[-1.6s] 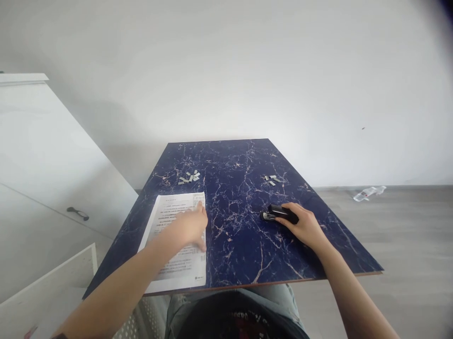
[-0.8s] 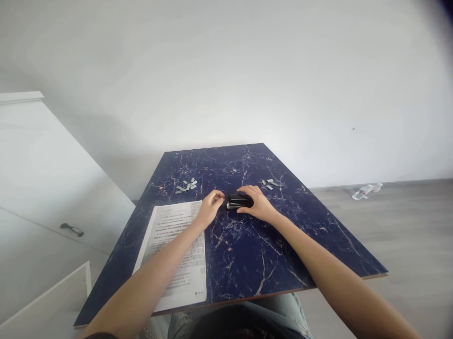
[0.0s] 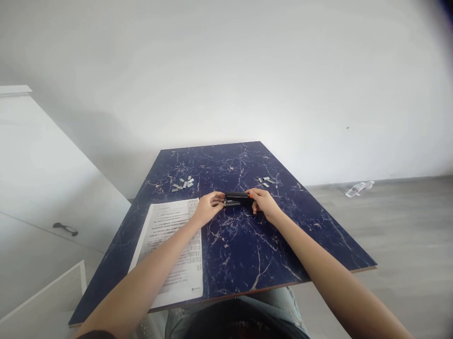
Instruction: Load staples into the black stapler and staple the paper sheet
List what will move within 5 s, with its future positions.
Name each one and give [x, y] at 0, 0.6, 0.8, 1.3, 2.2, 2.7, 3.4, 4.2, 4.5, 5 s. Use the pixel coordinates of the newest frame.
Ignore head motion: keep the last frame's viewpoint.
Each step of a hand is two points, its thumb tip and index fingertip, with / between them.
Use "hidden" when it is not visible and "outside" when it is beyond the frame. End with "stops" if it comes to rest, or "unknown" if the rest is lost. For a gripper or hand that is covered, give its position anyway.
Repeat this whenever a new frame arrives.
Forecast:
left hand: [225, 204]/[226, 196] [225, 204]/[225, 199] [224, 204]/[224, 199] [220, 196]/[217, 192] [219, 195]/[219, 193] [215, 192]/[213, 190] [226, 200]/[225, 197] [218, 194]/[219, 195] [209, 192]/[211, 196] [210, 199]/[213, 198]
right hand: [248, 192]/[245, 193] [248, 191]/[245, 194] [245, 196]/[243, 193] [248, 197]/[243, 191] [256, 199]/[243, 194] [244, 198]/[246, 192] [246, 194]/[246, 187] [270, 180]/[270, 181] [274, 186]/[274, 187] [261, 186]/[260, 186]

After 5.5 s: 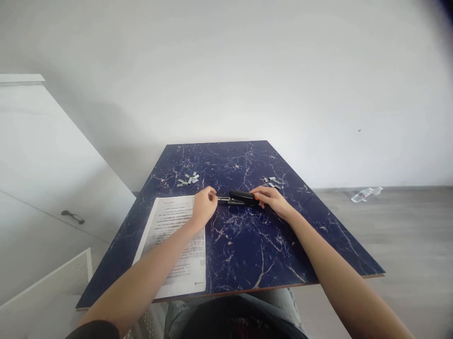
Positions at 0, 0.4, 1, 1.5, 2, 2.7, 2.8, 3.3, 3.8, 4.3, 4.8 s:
black stapler: [243, 199] [243, 198] [243, 198] [243, 198] [242, 197] [243, 198] [245, 198] [262, 195] [284, 208] [310, 225] [310, 223]
left hand: [215, 196]/[218, 195] [218, 199]/[220, 196] [228, 203]/[227, 199] [229, 202]/[228, 200] [230, 202]/[229, 199] [221, 199]/[223, 197] [221, 199]/[223, 197] [222, 200]/[224, 198] [223, 202]/[225, 200] [225, 207]/[229, 208] [222, 200]/[225, 204]
right hand: [255, 195]/[250, 194] [256, 196]/[252, 194] [256, 194]/[254, 194] [255, 194]/[254, 194] [255, 192]/[253, 194] [245, 206]/[246, 198] [246, 206]/[248, 198] [263, 204]/[271, 200] unknown

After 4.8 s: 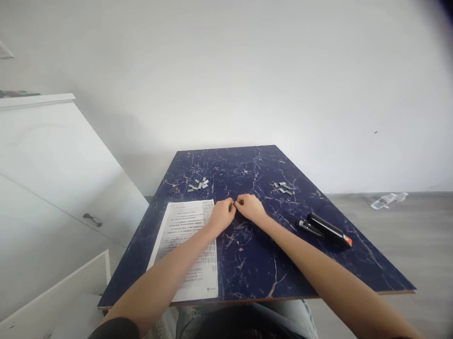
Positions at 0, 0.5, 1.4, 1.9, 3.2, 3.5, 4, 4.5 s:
black stapler: [326, 232] [326, 232] [326, 232] [326, 232] [259, 208] [245, 203] stops
left hand: [233, 206]/[236, 210] [232, 209]/[235, 211] [233, 209]/[235, 211] [233, 210]/[236, 211] [198, 181]/[205, 190] [197, 182]/[199, 185] [202, 190]/[205, 188] [199, 188]/[205, 185]
right hand: [239, 202]/[241, 209] [239, 203]/[240, 208] [239, 203]/[240, 208] [239, 208]/[239, 211] [263, 212]/[262, 204] [248, 206]/[247, 199] [255, 203]/[254, 195] [259, 199]/[253, 197]

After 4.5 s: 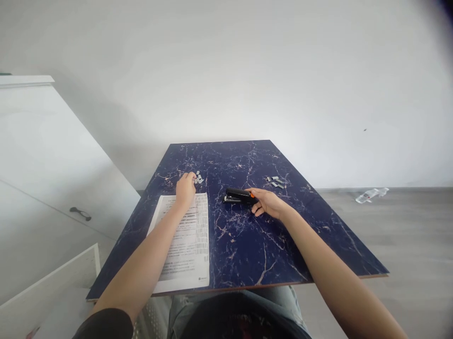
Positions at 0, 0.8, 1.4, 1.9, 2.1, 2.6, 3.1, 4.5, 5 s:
left hand: [192, 181]/[198, 178] [222, 192]/[222, 189] [216, 188]/[221, 191] [226, 193]/[225, 194] [230, 196]/[228, 191] [225, 195]/[226, 194] [215, 189]/[219, 188] [225, 197]/[226, 193] [221, 197]/[224, 192]

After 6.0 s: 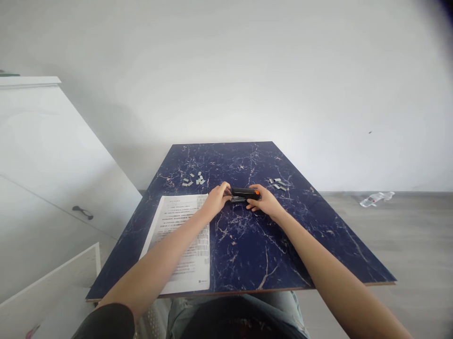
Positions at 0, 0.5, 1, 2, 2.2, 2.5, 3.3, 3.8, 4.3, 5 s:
black stapler: [244, 195] [245, 195] [245, 196] [310, 219] [327, 226] [328, 226] [328, 227] [328, 227] [319, 221] [315, 221]
printed paper sheet: [178, 240] [178, 240] [178, 240] [178, 240] [178, 240] [178, 240] [193, 233] [230, 219] stops
left hand: [230, 197]/[231, 191] [228, 197]/[230, 192] [219, 196]/[221, 196] [218, 197]/[221, 195] [218, 197]/[220, 195] [218, 197]/[221, 195] [201, 182]/[200, 185] [232, 206]/[237, 198] [234, 207]/[236, 199] [257, 241]/[270, 238]

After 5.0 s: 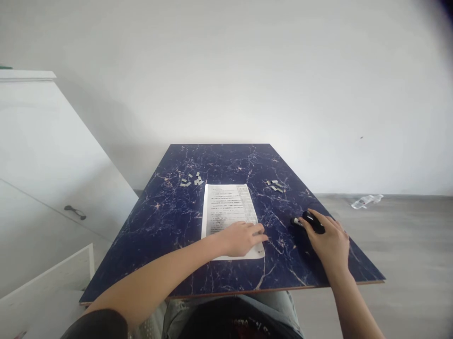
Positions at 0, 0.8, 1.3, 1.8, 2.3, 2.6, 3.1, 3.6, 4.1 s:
black stapler: [312, 223] [277, 223] [273, 226] [276, 229] [277, 232] [277, 232] [276, 232] [274, 232] [272, 235]
left hand: [255, 242]/[268, 239] [258, 231]/[260, 231] [255, 226]/[257, 225] [255, 233]/[261, 224] [256, 235]/[262, 228] [259, 242]/[263, 231] stops
right hand: [303, 219]/[309, 210] [271, 223]/[268, 211] [269, 226]/[264, 214] [272, 228]/[267, 217] [271, 233]/[267, 220] [273, 233]/[268, 221] [272, 233]/[267, 221] [271, 232]/[264, 222] [270, 232]/[261, 224]

